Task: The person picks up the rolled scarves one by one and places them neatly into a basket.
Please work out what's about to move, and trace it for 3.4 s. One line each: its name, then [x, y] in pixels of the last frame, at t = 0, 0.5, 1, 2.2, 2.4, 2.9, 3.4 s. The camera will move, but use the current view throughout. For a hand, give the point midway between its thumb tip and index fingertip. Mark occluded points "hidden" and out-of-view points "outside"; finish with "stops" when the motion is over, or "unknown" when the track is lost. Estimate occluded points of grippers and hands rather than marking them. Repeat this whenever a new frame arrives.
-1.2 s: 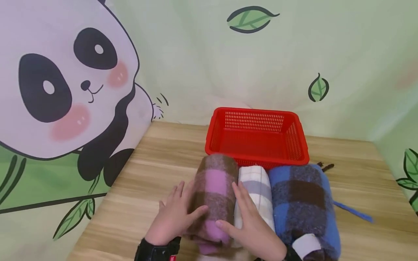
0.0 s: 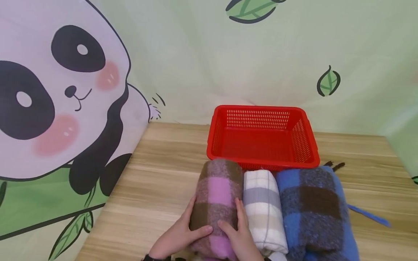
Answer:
left hand: [201, 201] [204, 182] [205, 183] [203, 187] [202, 187] [200, 188] [198, 189]
right hand: [224, 201] [230, 189] [223, 191] [222, 198] [221, 198] [225, 195] [225, 194]

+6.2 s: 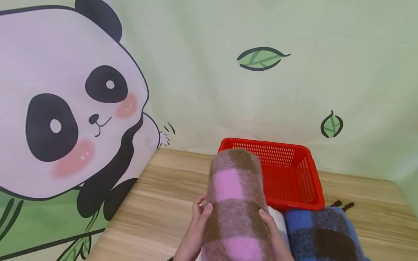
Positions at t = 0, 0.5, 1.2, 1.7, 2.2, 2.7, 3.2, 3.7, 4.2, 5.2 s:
pink and brown plaid rolled scarf: [236, 209] [242, 195] [246, 183] [244, 171] [242, 158] [240, 150] [240, 145] [238, 149] [238, 154] [238, 158]
right hand: [254, 203] [258, 188] [255, 175] [253, 164] [251, 153] [248, 146] [246, 143] [244, 147] [242, 150] [241, 156]

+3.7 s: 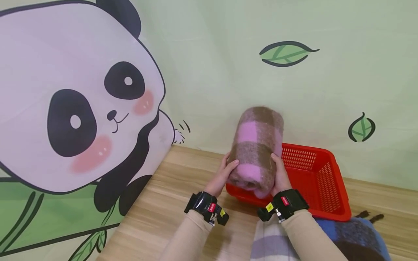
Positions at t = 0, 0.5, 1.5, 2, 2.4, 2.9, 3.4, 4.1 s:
pink and brown plaid rolled scarf: [256, 151] [255, 155] [255, 160] [256, 161] [256, 160] [257, 160] [259, 161] hidden
left hand: [232, 153] [232, 156] [233, 161] stops
right hand: [262, 149] [260, 152] [258, 157] [263, 162] unknown

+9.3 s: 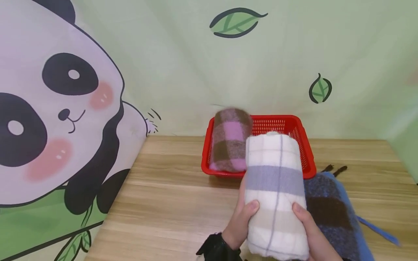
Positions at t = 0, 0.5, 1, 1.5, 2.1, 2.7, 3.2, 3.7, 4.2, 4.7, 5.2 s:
white rolled scarf with gray-blue stripe: [275, 194] [295, 157] [293, 136] [283, 132] [278, 136] [275, 141] [274, 144] stops
left hand: [249, 178] [264, 155] [269, 141] [262, 138] [258, 140] [256, 142] [259, 146] [259, 146] [261, 148] [261, 152] [262, 155]
right hand: [277, 201] [291, 165] [288, 146] [277, 135] [272, 136] [270, 143] [268, 146] [269, 147] [271, 148] [272, 149] [276, 146]

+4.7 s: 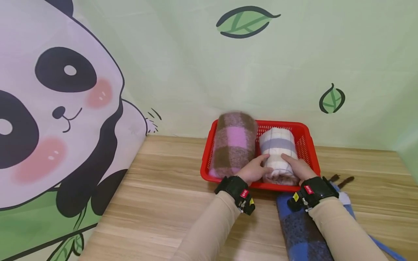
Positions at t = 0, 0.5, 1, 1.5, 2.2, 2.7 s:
left hand: [265, 158] [266, 162] [268, 161] [267, 155] [286, 201] [299, 216]

